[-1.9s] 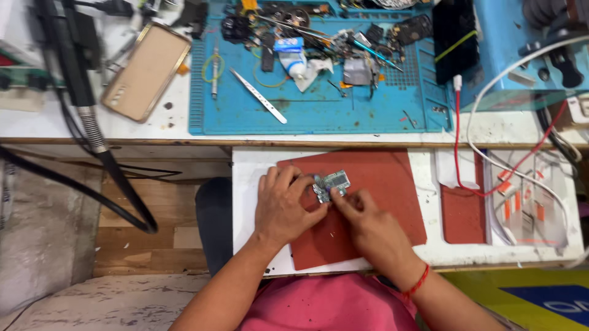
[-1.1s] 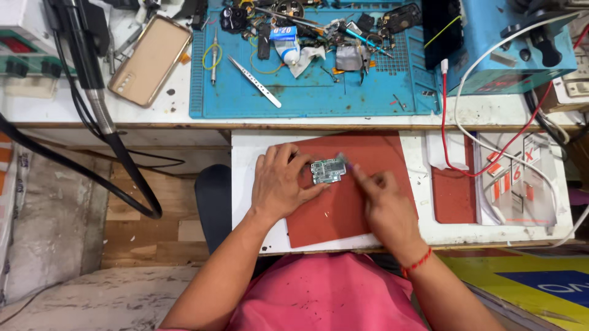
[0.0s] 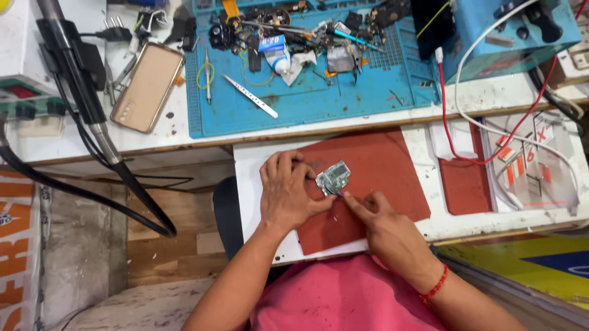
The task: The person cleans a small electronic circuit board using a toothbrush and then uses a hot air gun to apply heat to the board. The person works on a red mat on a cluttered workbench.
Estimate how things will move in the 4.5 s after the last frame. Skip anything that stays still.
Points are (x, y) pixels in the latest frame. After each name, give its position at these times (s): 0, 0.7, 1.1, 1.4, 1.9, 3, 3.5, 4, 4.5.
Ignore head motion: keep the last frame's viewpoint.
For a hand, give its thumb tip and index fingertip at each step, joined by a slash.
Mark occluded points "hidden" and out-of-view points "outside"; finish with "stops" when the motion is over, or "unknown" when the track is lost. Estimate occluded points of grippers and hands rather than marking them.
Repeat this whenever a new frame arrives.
purple toothbrush: (341, 193) (345, 187) (334, 189) (349, 175) (346, 179) stops
beige phone case: (148, 87) (148, 87) (148, 87) (148, 87) (148, 87) (174, 63) (169, 59) stops
blue and white glue tube: (275, 53) (275, 53) (275, 53) (275, 53) (275, 53) (275, 53) (275, 53) (275, 53) (320, 58)
left hand: (331, 200)/(312, 178) (330, 200)/(310, 184) (329, 200)/(309, 184) (330, 201)/(308, 184) (333, 200)/(312, 185) (190, 91)/(188, 82) (341, 78)/(340, 29) (232, 57)/(219, 39) (336, 70)/(300, 24)
right hand: (372, 220)/(344, 191) (367, 208)/(346, 181) (366, 208)/(341, 183) (370, 198)/(353, 173) (368, 199)/(347, 176) (372, 204)/(350, 181) (374, 204)/(350, 177) (365, 202)/(347, 180) (371, 204)/(349, 182)

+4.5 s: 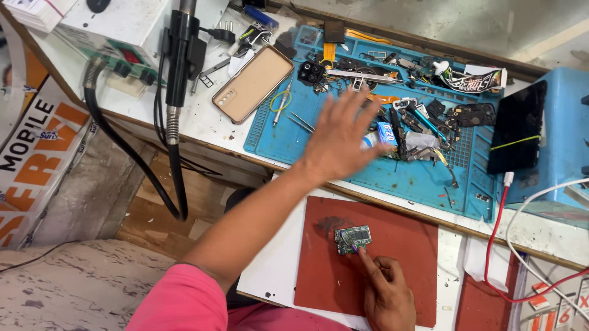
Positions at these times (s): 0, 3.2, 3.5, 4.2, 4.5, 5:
purple toothbrush: (357, 248) hidden hidden (389, 266) (391, 255) (387, 259)
blue and white glue tube: (382, 137) hidden hidden (437, 158) stops
left hand: (391, 149)/(376, 98) outside outside outside outside outside

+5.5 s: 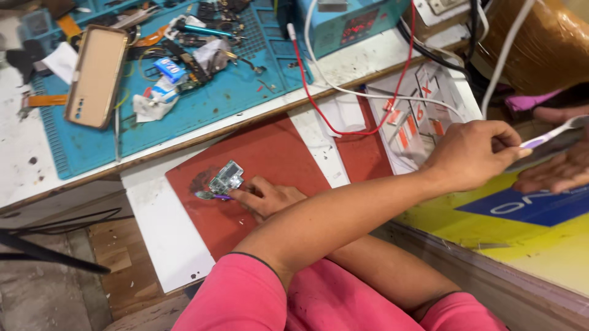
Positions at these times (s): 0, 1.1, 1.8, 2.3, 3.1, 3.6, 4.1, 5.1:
purple toothbrush: (225, 197) (241, 195) (238, 189) (239, 171) (241, 188) (233, 188) (251, 162) (226, 176)
left hand: (522, 153)/(514, 146) (226, 208)/(202, 184) (228, 201)/(202, 178) (230, 201)/(202, 173) (229, 198)/(201, 175) (228, 200)/(204, 179) (229, 202)/(208, 183) (229, 198)/(199, 177)
right hand: (248, 209)/(229, 194) (279, 204)/(247, 184) (273, 198)/(240, 182) (275, 193)/(243, 176) (276, 198)/(244, 177) (266, 196)/(237, 181) (283, 195)/(248, 177) (267, 196)/(235, 178)

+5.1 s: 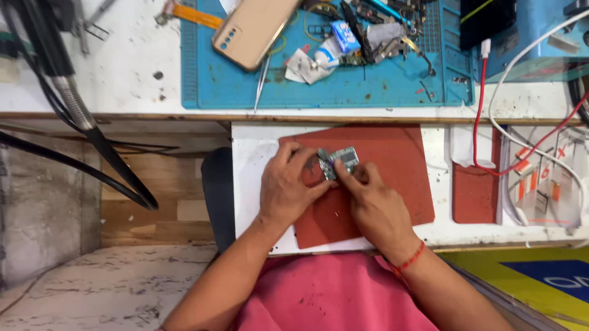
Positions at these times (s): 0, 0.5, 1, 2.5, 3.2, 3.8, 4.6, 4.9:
small green circuit board: (339, 163) (328, 171) (333, 170) stops
purple toothbrush: (334, 164) (342, 180) (350, 181) (337, 176) (343, 171) (343, 166) (333, 181) (342, 180)
left hand: (334, 186)/(318, 154) (331, 187)/(322, 160) (330, 191)/(316, 163) (331, 190)/(319, 166) (329, 189)/(317, 167) stops
right hand: (366, 199)/(344, 168) (375, 200)/(353, 170) (376, 206)/(352, 172) (371, 198)/(347, 164) (370, 197)/(350, 164) (372, 189)/(351, 160) (375, 198)/(345, 172) (374, 209)/(344, 179)

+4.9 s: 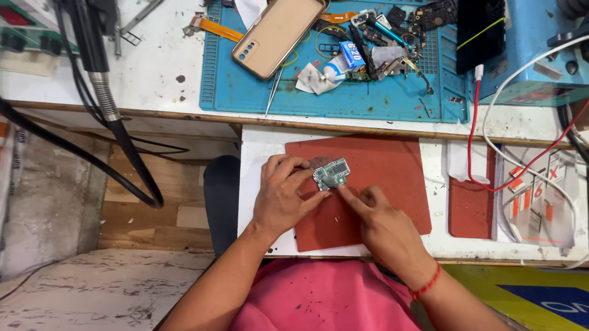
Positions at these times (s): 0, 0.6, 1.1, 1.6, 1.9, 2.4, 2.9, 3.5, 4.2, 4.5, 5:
small green circuit board: (331, 174) (335, 167) (333, 170) (334, 174) (331, 178) (331, 181) (334, 173) (335, 170) (316, 165) stops
purple toothbrush: (338, 188) (324, 174) (334, 186) (333, 190) (349, 175) (350, 174) (345, 182) (356, 168) hidden hidden hidden
left hand: (324, 194)/(313, 170) (323, 190)/(315, 157) (322, 192)/(323, 154) (323, 191)/(319, 159) (324, 194)/(317, 164) (325, 197)/(310, 171) (329, 194)/(312, 171) (329, 190)/(313, 172) (323, 204)/(306, 148) (313, 229)/(313, 180) (315, 227)/(319, 189)
right hand: (368, 217)/(340, 187) (357, 203)/(333, 172) (363, 215)/(340, 182) (356, 214)/(339, 182) (358, 213)/(344, 181) (366, 211)/(345, 182) (370, 203)/(346, 177) (371, 205)/(349, 177) (440, 191)/(443, 178) (443, 184)/(446, 172) (454, 174)/(457, 163)

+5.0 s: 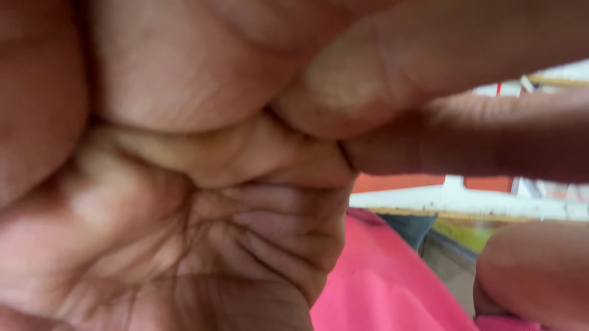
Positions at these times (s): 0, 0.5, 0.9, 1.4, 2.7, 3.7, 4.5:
small green circuit board: (348, 88) (348, 88) (361, 122) (363, 116) (364, 116) (368, 114) (370, 117)
purple toothbrush: hidden hidden (405, 122) (386, 108) (385, 106) (361, 131) (399, 124)
left hand: (342, 158)/(349, 114) (318, 184)/(320, 133) (346, 146)/(336, 109) (352, 136)/(344, 106) (353, 137)/(346, 106) (353, 137)/(350, 105) (358, 139)/(350, 107)
right hand: (522, 118)/(528, 105) (552, 120)/(558, 107) (409, 150)/(410, 119) (395, 152)/(373, 115) (396, 153)/(373, 118) (397, 148)/(376, 113) (407, 161)/(386, 124)

